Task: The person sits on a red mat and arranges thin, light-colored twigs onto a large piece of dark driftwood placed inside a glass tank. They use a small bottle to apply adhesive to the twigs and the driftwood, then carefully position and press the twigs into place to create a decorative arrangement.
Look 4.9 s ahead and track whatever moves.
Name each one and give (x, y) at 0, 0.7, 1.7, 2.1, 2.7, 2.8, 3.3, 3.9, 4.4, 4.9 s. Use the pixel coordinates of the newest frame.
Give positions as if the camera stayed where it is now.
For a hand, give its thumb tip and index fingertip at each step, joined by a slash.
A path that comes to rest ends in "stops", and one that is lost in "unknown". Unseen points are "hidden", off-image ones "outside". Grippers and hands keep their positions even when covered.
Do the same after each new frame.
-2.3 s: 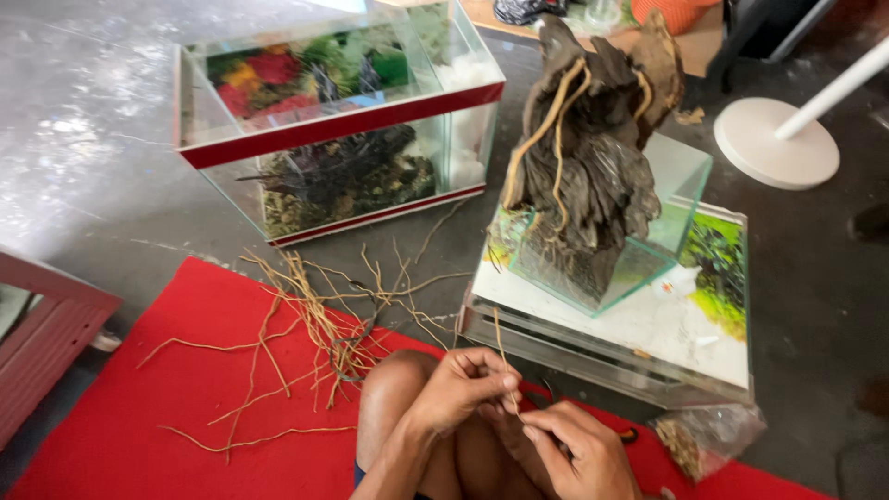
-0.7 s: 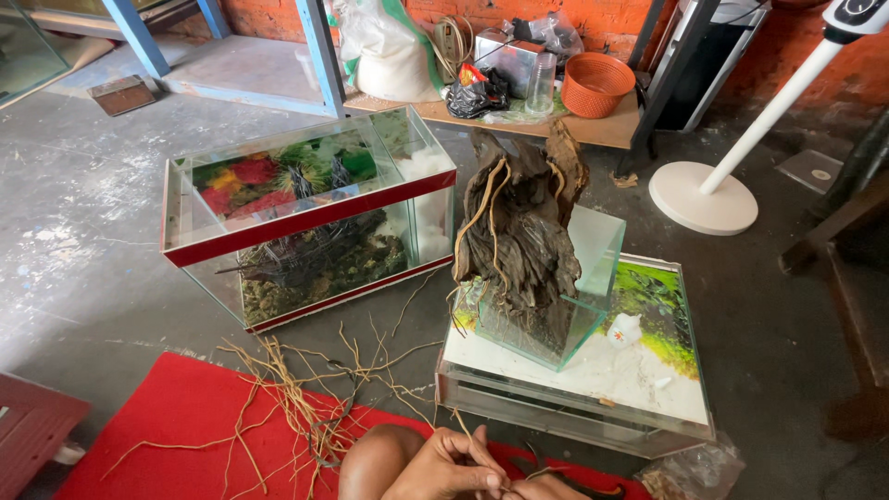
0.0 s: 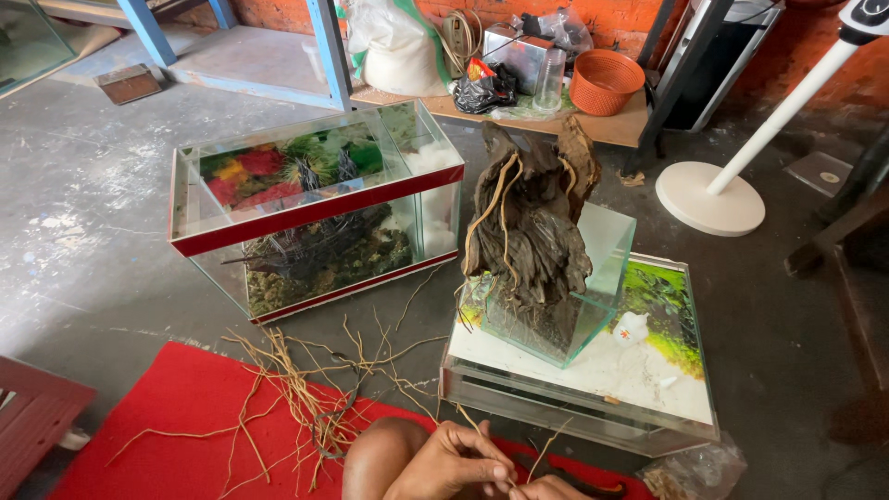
thin light-colored twig: (511, 481) (532, 470) (529, 472) (523, 467) (521, 476) (538, 470) (554, 448) (548, 450) (558, 451) (533, 472)
left hand: (509, 475)/(512, 480) (492, 439)/(502, 438) (505, 454)/(515, 447) (501, 450)/(510, 445) (506, 458)/(513, 462) (498, 446)/(507, 446) (527, 468)/(531, 470) (526, 473)/(532, 475) (523, 466)/(524, 460) (529, 472)/(529, 485)

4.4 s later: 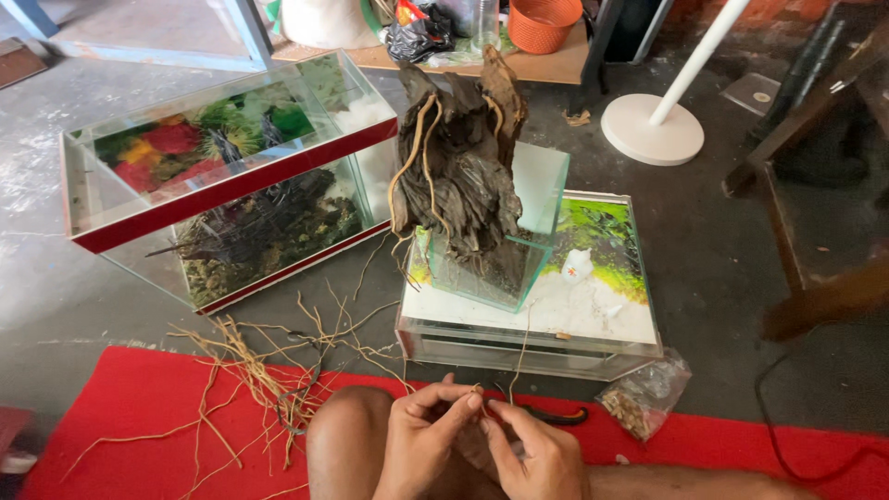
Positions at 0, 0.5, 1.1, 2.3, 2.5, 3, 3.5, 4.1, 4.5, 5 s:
thin light-colored twig: (511, 389) (488, 412) (487, 393) (395, 307) (400, 265) (400, 221) (400, 212) (404, 202) stops
left hand: (479, 408)/(480, 403) (484, 412)/(484, 424) (455, 396)/(460, 387) (383, 264)/(392, 268) (395, 213)/(397, 218) (397, 143)/(398, 159) (401, 132)/(405, 144) (411, 129)/(418, 136) (415, 128)/(417, 122) (409, 130)/(412, 122)
right hand: (488, 429)/(491, 410) (488, 437)/(485, 442) (479, 429)/(473, 413) (452, 379)/(446, 362) (443, 358)/(436, 341) (426, 320)/(420, 309) (431, 313)/(422, 303) (430, 301)/(420, 294) (434, 303)/(424, 294) (438, 304)/(427, 298)

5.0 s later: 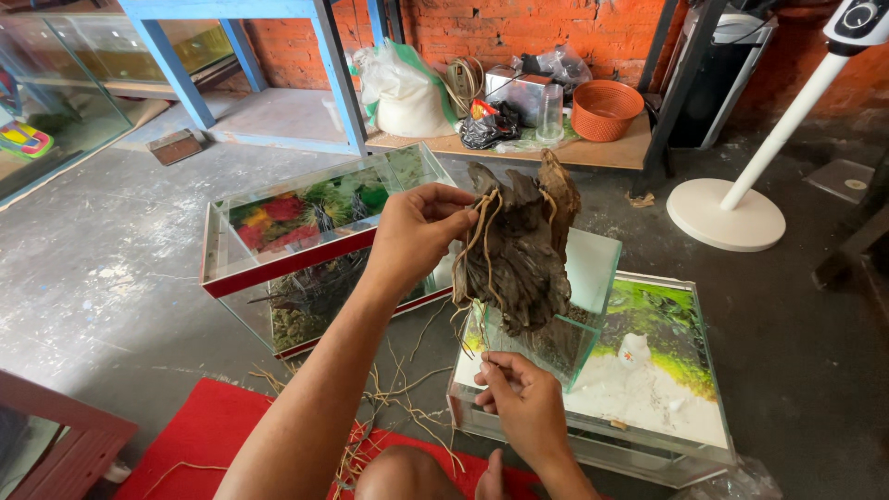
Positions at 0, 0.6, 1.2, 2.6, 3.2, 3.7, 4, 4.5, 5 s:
left hand: (475, 221)/(478, 214) (480, 222)/(478, 214) (475, 235)/(473, 225) (471, 244)/(472, 238) (470, 241)/(471, 233) (467, 251)/(469, 234) (470, 247)/(467, 235) (471, 248)/(472, 237) (477, 245)/(469, 237)
right hand: (490, 373)/(481, 366) (484, 366)/(477, 362) (490, 374)/(483, 369) (497, 380)/(489, 375) (497, 383)/(487, 378) (493, 382)/(486, 382) (495, 381)/(488, 380) (497, 381)/(491, 383) (504, 385)/(498, 387)

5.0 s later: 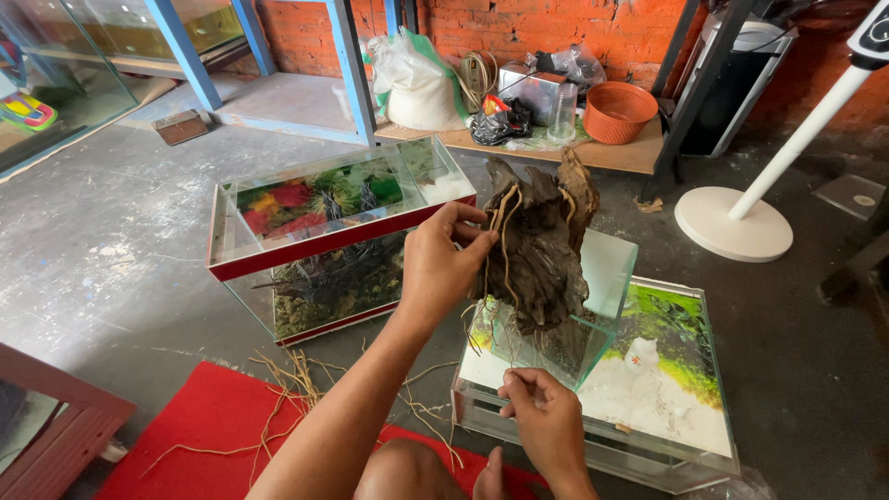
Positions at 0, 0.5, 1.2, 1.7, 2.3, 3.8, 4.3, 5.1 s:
left hand: (494, 242)/(486, 234) (495, 242)/(485, 233) (499, 244)/(487, 230) (498, 246)/(486, 232) (500, 246)/(487, 232) (502, 263)/(480, 244) (485, 313)/(474, 280) (477, 290)/(477, 297)

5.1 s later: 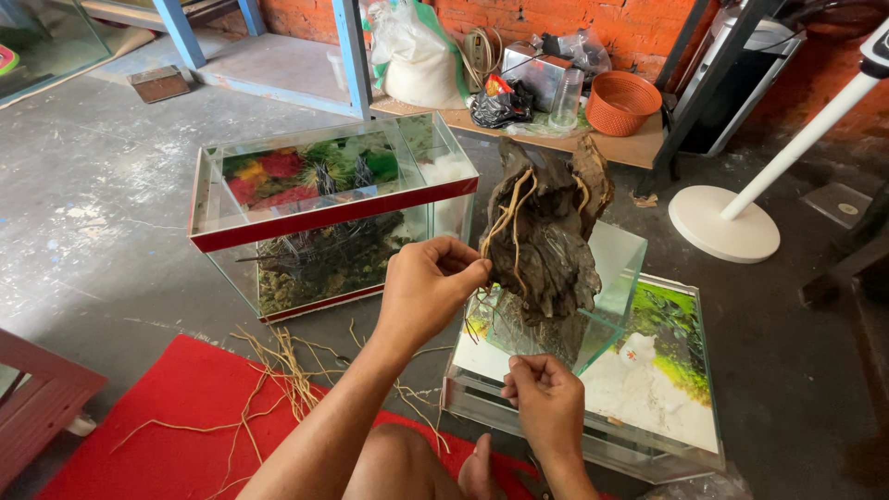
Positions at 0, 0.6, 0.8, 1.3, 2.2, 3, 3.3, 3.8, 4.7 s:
thin light-colored twig: (488, 278) (482, 269) (483, 264) (486, 271) (497, 274) (515, 281) (519, 282) (551, 283) (548, 293)
thicker curved tan twig: (500, 224) (500, 224) (500, 224) (500, 224) (534, 225) (541, 220) (545, 218) (522, 216) (515, 219)
left hand: (486, 275)/(484, 282) (482, 270)/(483, 276) (480, 271)/(481, 279) (486, 269)/(482, 269) (487, 253)/(492, 258) (531, 277)/(504, 264) (527, 269)/(507, 261) (497, 255)/(494, 243) (497, 251)/(490, 242)
right hand: (515, 368)/(511, 376) (506, 363)/(499, 369) (519, 363)/(507, 363) (540, 367)/(516, 349) (529, 371)/(504, 354) (546, 366)/(517, 346) (551, 373)/(524, 353) (570, 387)/(541, 364) (572, 395)/(546, 373)

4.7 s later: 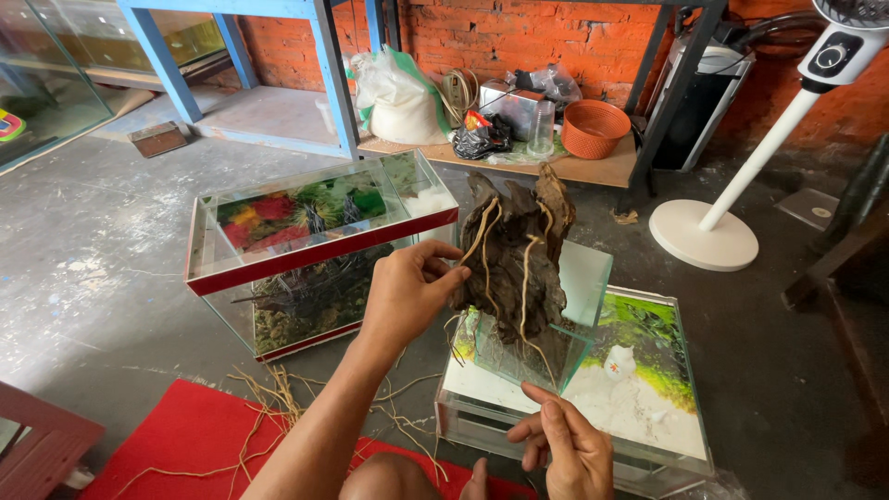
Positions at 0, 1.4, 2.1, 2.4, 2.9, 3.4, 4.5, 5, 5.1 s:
thin light-colored twig: (524, 314) (497, 358) (503, 448) (466, 417) (407, 337) (439, 300) (459, 276) (457, 268) (457, 266)
thicker curved tan twig: (471, 249) (485, 437) (580, 495) (680, 430) (664, 422) (680, 423) (663, 404) stops
left hand: (468, 278)/(462, 269) (489, 481)/(488, 469) outside (463, 485)/(483, 483) (412, 375)/(410, 367) (439, 340)/(435, 329) (458, 300)/(460, 294) (457, 287)/(456, 284) (457, 284)/(457, 282)
right hand: (552, 411)/(528, 392) outside/(543, 476) outside (693, 445)/(685, 422) (661, 410)/(667, 412) (685, 410)/(689, 405) (676, 402)/(677, 411) stops

